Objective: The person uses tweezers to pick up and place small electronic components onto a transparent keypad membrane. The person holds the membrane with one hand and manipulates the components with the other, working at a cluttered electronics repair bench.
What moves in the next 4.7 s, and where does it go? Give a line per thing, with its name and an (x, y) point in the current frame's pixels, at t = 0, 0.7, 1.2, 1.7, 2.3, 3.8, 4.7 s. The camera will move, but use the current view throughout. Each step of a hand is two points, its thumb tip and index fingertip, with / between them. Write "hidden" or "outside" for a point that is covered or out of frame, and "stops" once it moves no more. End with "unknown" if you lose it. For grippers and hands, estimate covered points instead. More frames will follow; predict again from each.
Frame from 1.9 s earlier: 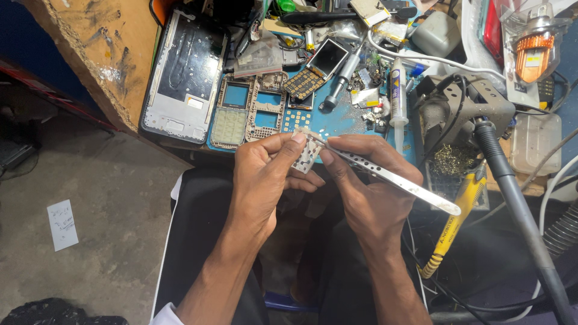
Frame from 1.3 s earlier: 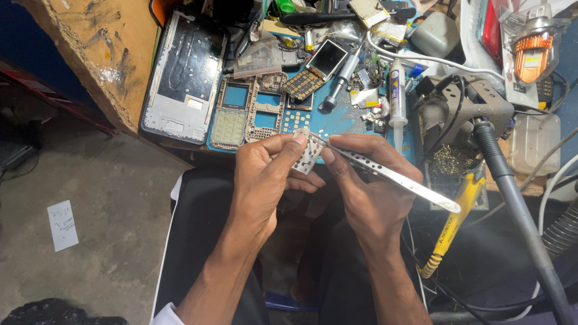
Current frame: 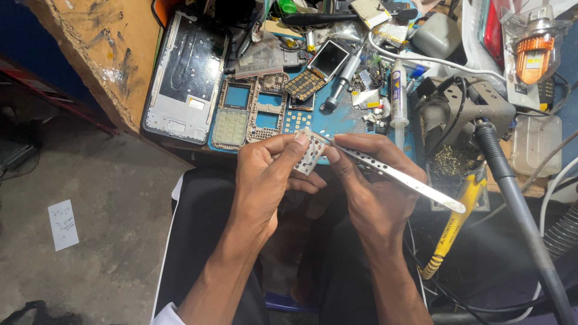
translucent keypad membrane: (308, 152) (307, 151) (307, 151) (306, 149) (293, 139) stops
perforated metal tweezers: (388, 171) (389, 171) (389, 170) (403, 173) (407, 175) (390, 170) (381, 174)
left hand: (303, 138)/(319, 144) (303, 136)/(320, 145) (302, 136)/(319, 144) (301, 135)/(319, 139) (295, 134)/(306, 130) stops
right hand: (329, 150)/(339, 139) (329, 150)/(339, 139) (330, 151)/(339, 140) (341, 147)/(352, 135) (354, 143)/(366, 130) (339, 155)/(345, 140) (335, 160)/(342, 147)

